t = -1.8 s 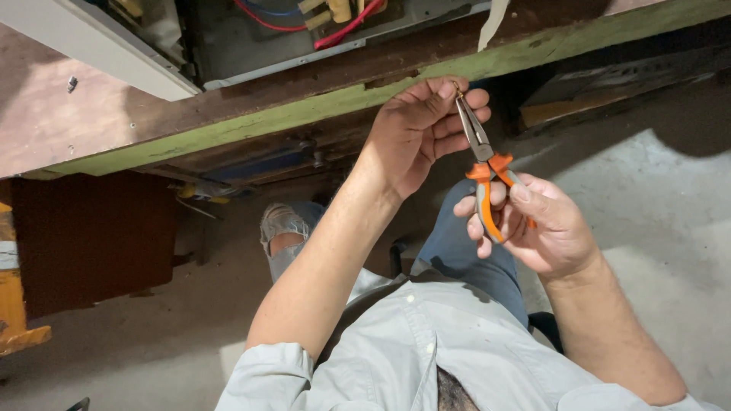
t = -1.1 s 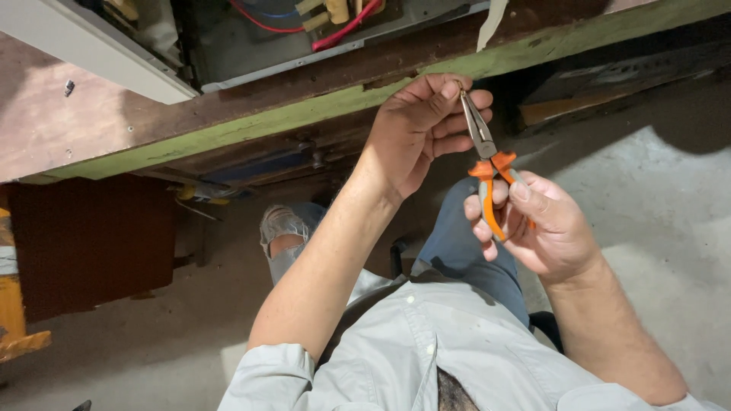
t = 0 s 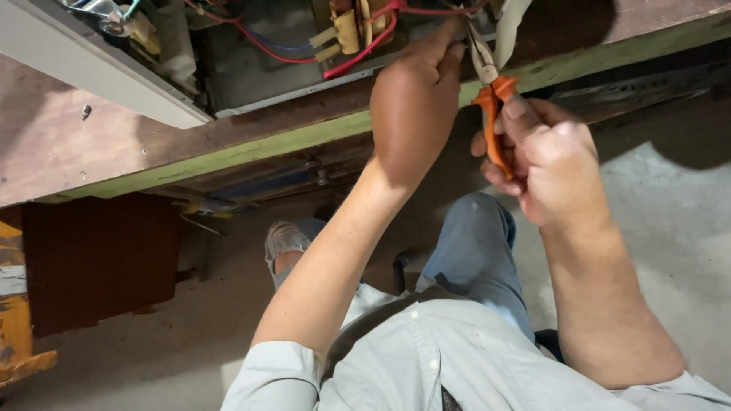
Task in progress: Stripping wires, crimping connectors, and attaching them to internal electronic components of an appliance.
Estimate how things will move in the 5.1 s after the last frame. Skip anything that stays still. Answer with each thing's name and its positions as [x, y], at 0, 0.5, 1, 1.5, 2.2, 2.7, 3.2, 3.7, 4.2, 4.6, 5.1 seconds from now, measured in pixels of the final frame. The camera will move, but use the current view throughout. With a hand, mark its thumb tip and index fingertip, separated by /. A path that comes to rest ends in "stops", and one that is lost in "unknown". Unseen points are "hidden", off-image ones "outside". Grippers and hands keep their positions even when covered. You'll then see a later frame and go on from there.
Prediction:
orange-handled needle-nose pliers: [497, 94] [494, 86] [486, 82] [493, 80] [504, 95] [481, 117] [481, 94] [474, 95] [489, 86] [488, 83] [486, 81]
left hand: [456, 53]/[456, 18] [459, 50]/[459, 19] [454, 48]/[458, 12] [456, 46]/[464, 10] [452, 46]/[464, 24] [447, 32]/[458, 41] [438, 37]/[460, 21] [441, 41]/[457, 12] [444, 91]/[459, 59] [473, 112]/[492, 85] [470, 120]/[488, 104]
right hand: [511, 100]/[494, 122] [504, 91]/[492, 117] [504, 84]/[486, 120] [509, 83]/[495, 115] [519, 94]/[494, 119] [489, 140]/[472, 141] [497, 113]/[469, 117] [486, 121]/[459, 116] [514, 104]/[473, 101] [512, 100]/[463, 91] [502, 94]/[471, 99]

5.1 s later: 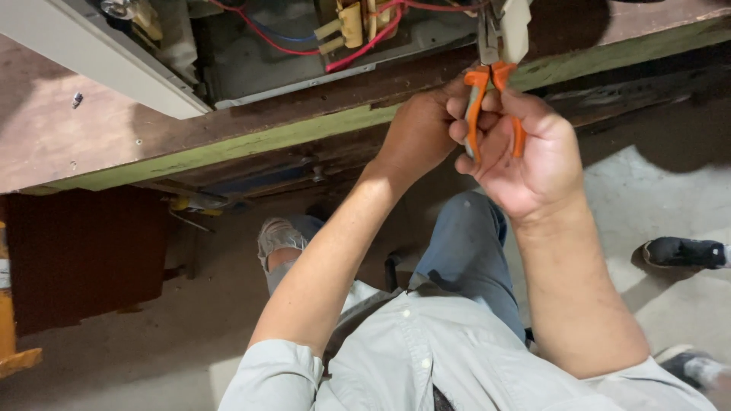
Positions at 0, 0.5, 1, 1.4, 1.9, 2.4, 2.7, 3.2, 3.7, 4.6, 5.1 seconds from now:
orange-handled needle-nose pliers: [489, 78] [483, 74] [505, 76] [502, 81] [495, 101] [493, 101] [487, 92] [494, 105] [480, 112] [488, 108] [492, 88]
left hand: [471, 117]/[488, 102] [462, 123]/[458, 123] [440, 61]/[457, 14] [436, 78]/[455, 6] [450, 64]/[459, 18] [447, 58]/[463, 36] [444, 36]/[458, 29] [455, 19]/[432, 58] [457, 15]/[432, 49] [455, 27]/[420, 40] [448, 21]/[425, 56]
right hand: [504, 91]/[474, 96] [497, 79]/[468, 97] [524, 72]/[512, 105] [517, 90]/[493, 107] [519, 104]/[499, 122] [513, 98]/[501, 128] [510, 87]/[490, 117] [505, 116]/[482, 123] [490, 122]/[467, 127] [503, 117]/[472, 127] [513, 95]/[490, 113]

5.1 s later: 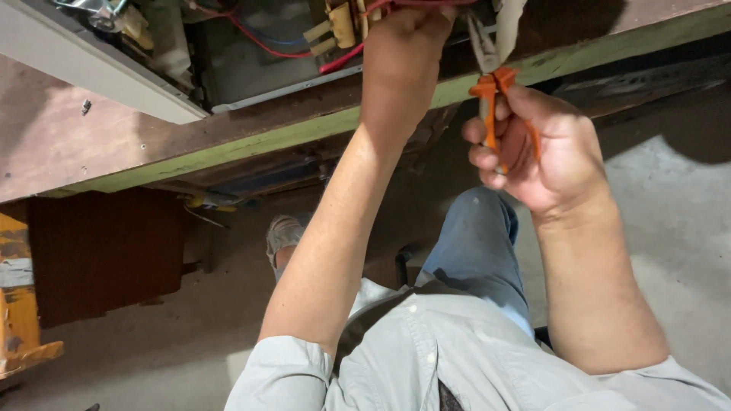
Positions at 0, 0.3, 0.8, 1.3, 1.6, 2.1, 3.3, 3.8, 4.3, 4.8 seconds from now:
orange-handled needle-nose pliers: [492, 85] [492, 82] [489, 79] [489, 78] [490, 76] [491, 76] [481, 69] [489, 152] [502, 195] [505, 208]
left hand: [446, 16]/[423, 53] [451, 19]/[426, 59] [449, 20]/[447, 52] [448, 21]/[444, 53] [448, 21]/[455, 47] [449, 21]/[465, 34] [444, 85]/[457, 37] [461, 46]/[453, 7] [456, 24]/[449, 18] [444, 31]/[451, 19]
right hand: [514, 91]/[491, 110] [506, 85]/[481, 105] [511, 84]/[491, 104] [510, 85]/[495, 107] [511, 83]/[491, 101] [513, 81]/[491, 100] [499, 71]/[483, 99] [506, 160]/[473, 173] [516, 209]/[488, 208] [517, 221]/[489, 217]

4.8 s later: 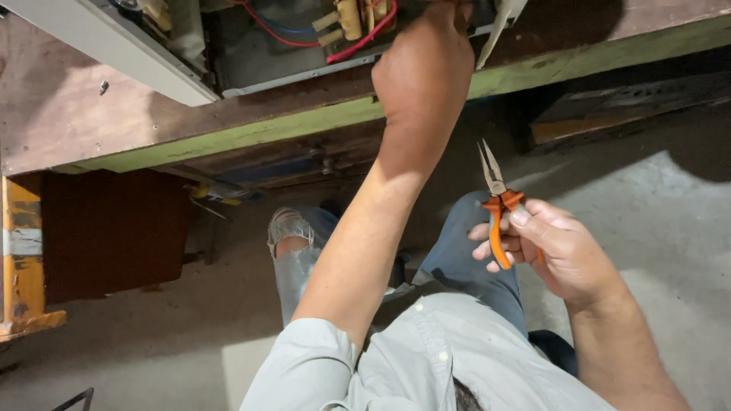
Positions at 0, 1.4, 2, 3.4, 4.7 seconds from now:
orange-handled needle-nose pliers: [503, 203] [505, 236] [499, 239] [215, 158] [187, 35]
left hand: [450, 26]/[457, 16] [426, 24]/[447, 22] [404, 114]/[417, 102] [226, 285]/[237, 275] outside
right hand: [513, 215]/[487, 212] [514, 240]/[493, 242] [508, 246]/[488, 243] [197, 177]/[224, 180] [180, 51]/[208, 71]

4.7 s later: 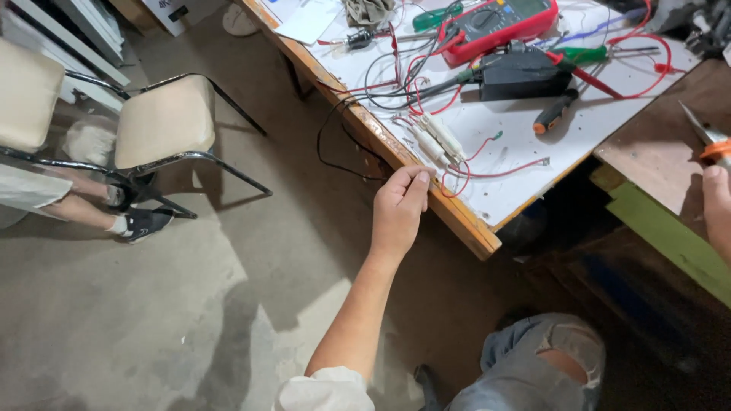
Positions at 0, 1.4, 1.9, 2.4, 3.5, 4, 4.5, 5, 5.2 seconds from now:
orange-handled needle-nose pliers: [716, 151] hidden hidden hidden outside hidden hidden hidden hidden
small brass crimp connector: hidden hidden hidden hidden [139, 42] outside outside outside outside
left hand: [423, 176]/[437, 177] [404, 242]/[417, 224] [442, 348]/[446, 307] [415, 338]/[413, 301] [96, 24]/[112, 18] outside outside outside/[289, 1] outside

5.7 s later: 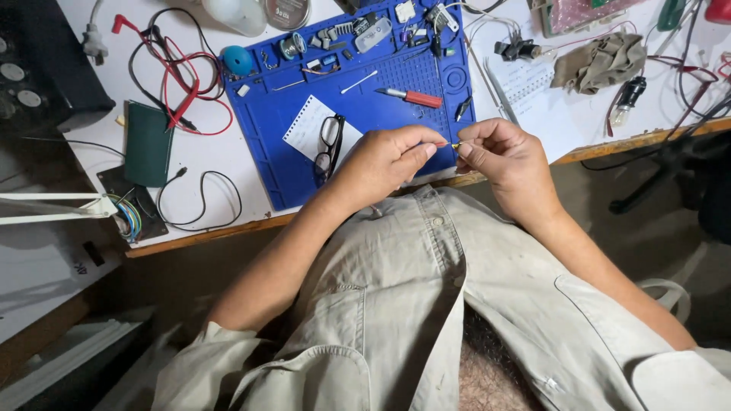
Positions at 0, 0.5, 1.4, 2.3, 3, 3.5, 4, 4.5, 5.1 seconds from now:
small brass crimp connector: [456, 145] [454, 138] [449, 148] [451, 156] [452, 161] [448, 164] [448, 160] hidden hidden
white fuse holder with red wires: [441, 144] [449, 139] [440, 154] [446, 164] [448, 173] [443, 177] [431, 186] [409, 204] [518, 231]
left hand: [430, 147]/[447, 140] [433, 143]/[447, 135] [436, 156]/[447, 151] [440, 164]/[450, 162] [443, 167]/[452, 166] [438, 170]/[448, 171] [434, 167]/[441, 167] [436, 162]/[441, 159] [508, 165]/[507, 165]
right hand: [460, 147]/[462, 139] [457, 140]/[462, 131] [450, 155]/[455, 136] [457, 164]/[460, 147] [456, 169]/[461, 155] [450, 171]/[457, 157] [454, 170]/[454, 157] [516, 199]/[514, 190] [695, 138]/[693, 130]

